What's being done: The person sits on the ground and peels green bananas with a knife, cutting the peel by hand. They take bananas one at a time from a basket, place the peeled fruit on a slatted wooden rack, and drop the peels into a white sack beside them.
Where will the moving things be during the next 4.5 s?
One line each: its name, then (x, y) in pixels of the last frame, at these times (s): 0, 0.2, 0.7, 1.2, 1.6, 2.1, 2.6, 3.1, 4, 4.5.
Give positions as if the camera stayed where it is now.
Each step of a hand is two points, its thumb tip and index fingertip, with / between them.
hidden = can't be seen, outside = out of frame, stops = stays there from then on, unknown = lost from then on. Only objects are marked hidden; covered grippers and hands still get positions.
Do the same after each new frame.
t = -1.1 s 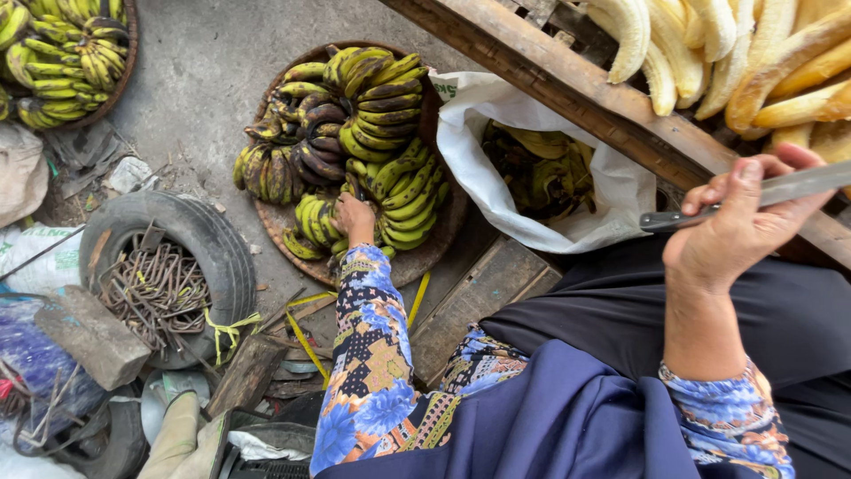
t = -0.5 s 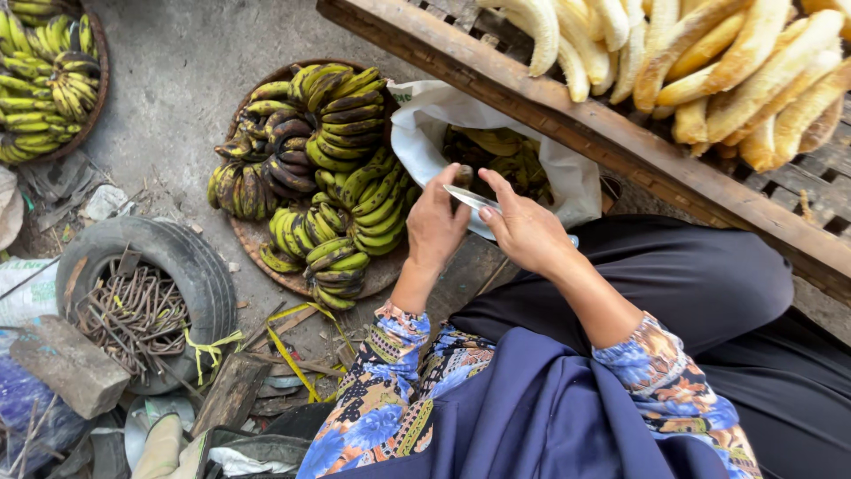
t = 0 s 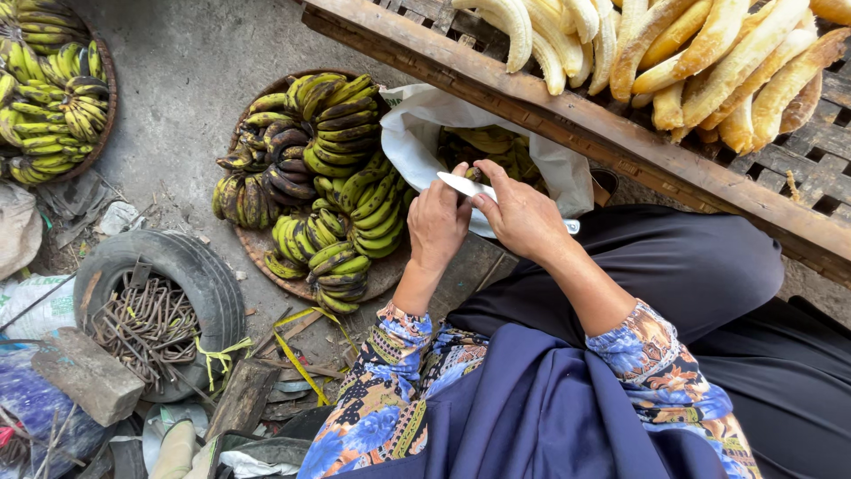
black-handled knife: (492, 197) (494, 188) (481, 161) (512, 141) (477, 157) (486, 173) (489, 175) (528, 155) (516, 152) hidden
dark-blotched ripe banana: (468, 186) (478, 186) (466, 188) (344, 181) (454, 175) (466, 161) (466, 158) (477, 161) (481, 180) (458, 154)
left hand: (469, 198)/(462, 164) (480, 198)/(478, 167) (460, 195)/(460, 175) (344, 193)/(302, 168) (433, 160)/(450, 143) (447, 161)/(458, 137) (446, 158)/(459, 132) (450, 155)/(465, 139) (471, 155)/(492, 147) (454, 160)/(459, 146)
right hand: (475, 197)/(480, 161) (481, 188)/(495, 166) (488, 161)/(489, 167) (517, 150)/(530, 147) (474, 169)/(485, 147) (487, 175)/(487, 158) (481, 174)/(486, 157) (508, 145)/(509, 150) (495, 156)/(490, 154) (472, 197)/(482, 158)

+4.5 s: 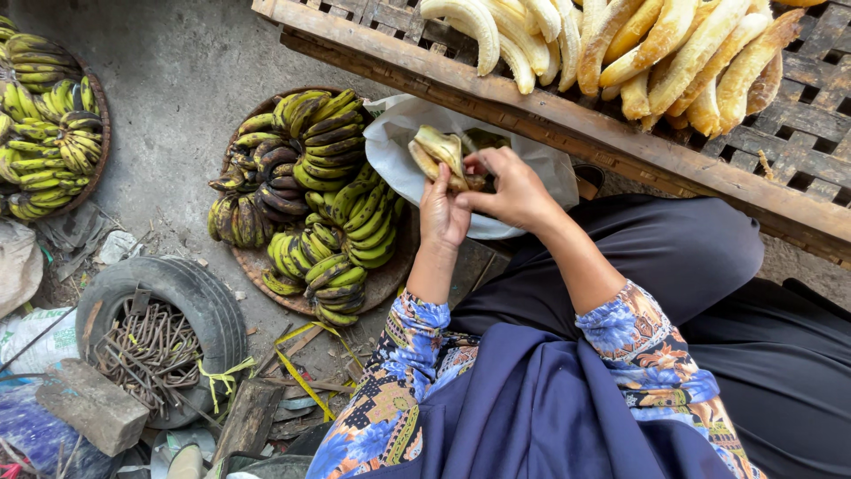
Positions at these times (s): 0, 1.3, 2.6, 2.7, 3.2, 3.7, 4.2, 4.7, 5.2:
black-handled knife: hidden (469, 196) (642, 164) (725, 158) (730, 151) (696, 157) (691, 156) (579, 179) (485, 198)
dark-blotched ripe banana: (443, 160) (448, 202) (462, 155) (514, 119) (625, 35) stops
green banana: hidden hidden hidden hidden hidden hidden (367, 217) (382, 222) (454, 210)
left hand: (441, 165)/(445, 152) (442, 194)/(457, 165) (438, 131)/(449, 104) (494, 89)/(507, 57) (546, 99)/(537, 69) (380, 220)/(342, 200) (382, 210)/(353, 206) (374, 215)/(370, 203) (466, 197)/(455, 171)
right hand: (459, 200)/(466, 161) (471, 205)/(463, 188) (615, 128)/(619, 113) (716, 119)/(724, 107) (733, 115)/(729, 115) (721, 122)/(719, 117) (705, 120)/(702, 122) (529, 167)/(515, 146) (473, 202)/(467, 159)

